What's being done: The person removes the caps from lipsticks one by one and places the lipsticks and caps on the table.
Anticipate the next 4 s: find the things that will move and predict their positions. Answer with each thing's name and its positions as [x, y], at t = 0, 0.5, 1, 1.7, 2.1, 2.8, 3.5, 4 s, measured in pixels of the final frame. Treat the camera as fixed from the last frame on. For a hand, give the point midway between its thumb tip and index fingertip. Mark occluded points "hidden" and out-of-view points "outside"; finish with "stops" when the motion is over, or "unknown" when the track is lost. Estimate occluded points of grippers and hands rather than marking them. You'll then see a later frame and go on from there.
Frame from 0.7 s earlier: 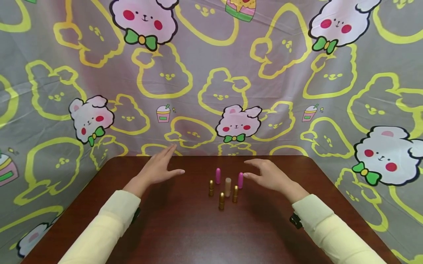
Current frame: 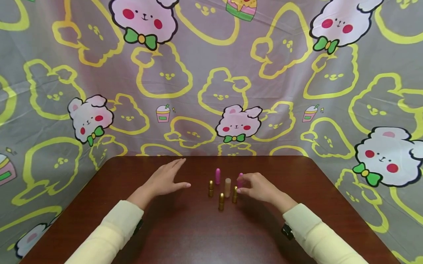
gold lipstick body: [235, 199] [235, 199] [235, 199] [236, 181] [232, 169] [226, 155] [222, 149] [218, 148]
gold lipstick cap: [235, 191] [235, 191] [236, 190] [242, 173] [241, 163] [238, 152] [235, 147] [231, 147]
right hand: [237, 188] [234, 192] [234, 193] [239, 177] [239, 166] [235, 153] [232, 147] [229, 147]

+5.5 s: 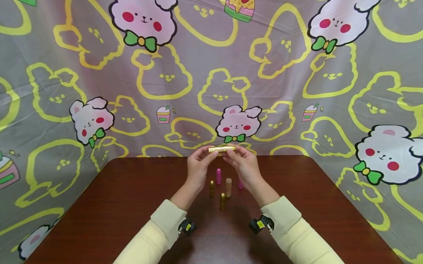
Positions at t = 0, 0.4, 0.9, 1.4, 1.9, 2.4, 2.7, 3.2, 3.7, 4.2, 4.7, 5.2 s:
gold lipstick body: [215, 150] [210, 148] [204, 148] [197, 149] [190, 150] [178, 152] [170, 153] [158, 154] [147, 160] [137, 165] [131, 170] [125, 177]
gold lipstick cap: [229, 148] [238, 146] [243, 146] [252, 146] [264, 147] [278, 147] [284, 149] [291, 152] [298, 156] [302, 161] [304, 169] [305, 177]
left hand: [215, 149] [208, 149] [201, 149] [195, 150] [189, 149] [178, 151] [170, 153] [157, 154] [147, 160] [138, 163] [130, 170] [124, 178]
right hand: [228, 147] [236, 146] [241, 146] [249, 146] [262, 147] [275, 148] [281, 149] [290, 153] [297, 157] [301, 164] [304, 173] [305, 181]

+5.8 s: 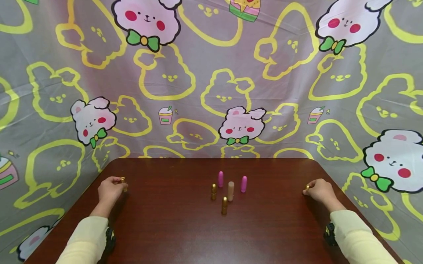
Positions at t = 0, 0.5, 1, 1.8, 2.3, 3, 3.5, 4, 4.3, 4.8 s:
right hand: [307, 193] [307, 194] [306, 193] [306, 194] [300, 180] [266, 177] [251, 180] [245, 182] stops

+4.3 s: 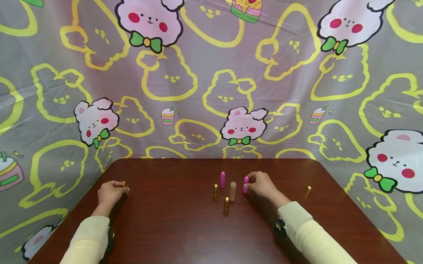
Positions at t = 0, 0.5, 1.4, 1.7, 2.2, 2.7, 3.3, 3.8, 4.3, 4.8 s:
pink lipstick body: [245, 189] [245, 189] [248, 183] [249, 181] [251, 177] [249, 172] [245, 165] [242, 159] [238, 155] [234, 152]
pink lipstick cap: [246, 180] [246, 180] [251, 174] [253, 172] [254, 169] [255, 164] [254, 158] [252, 154] [250, 151] [246, 149]
left hand: [123, 190] [123, 190] [123, 189] [124, 190] [124, 185] [126, 171] [153, 158] [174, 156] [191, 155] [205, 153]
right hand: [245, 184] [245, 185] [249, 179] [251, 177] [252, 174] [252, 169] [249, 163] [248, 157] [245, 152] [243, 151]

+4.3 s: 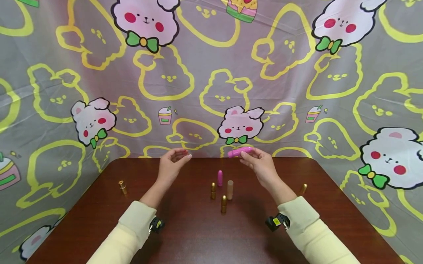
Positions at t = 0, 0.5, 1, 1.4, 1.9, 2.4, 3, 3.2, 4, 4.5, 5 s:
pink lipstick body: [235, 153] [231, 151] [226, 149] [223, 149] [220, 148] [220, 149] [219, 150] [218, 151] [211, 151] [204, 150] [196, 151]
pink lipstick cap: [247, 150] [243, 148] [239, 147] [236, 147] [234, 147] [233, 148] [232, 149] [232, 150] [243, 148] [248, 150] [257, 151]
left hand: [188, 154] [202, 152] [213, 152] [218, 152] [220, 150] [219, 149] [219, 151] [219, 152] [208, 152] [201, 151] [193, 152]
right hand: [242, 151] [239, 150] [233, 148] [232, 148] [229, 147] [229, 148] [227, 149] [227, 150] [239, 149] [243, 150] [253, 151]

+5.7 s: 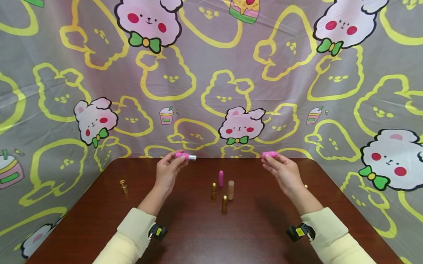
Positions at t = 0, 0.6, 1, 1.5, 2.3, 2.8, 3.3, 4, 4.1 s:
pink lipstick body: [184, 156] [171, 158] [165, 159] [163, 162] [159, 165] [153, 168] [150, 167] [147, 169] [146, 169]
pink lipstick cap: [270, 154] [285, 153] [300, 151] [310, 157] [320, 168] [322, 177] [320, 184] [318, 191] [318, 191]
left hand: [184, 154] [171, 157] [165, 160] [163, 162] [159, 164] [155, 165] [151, 167] [147, 170] [146, 171]
right hand: [266, 155] [282, 154] [296, 152] [306, 157] [317, 171] [322, 181] [320, 189] [318, 195] [318, 196]

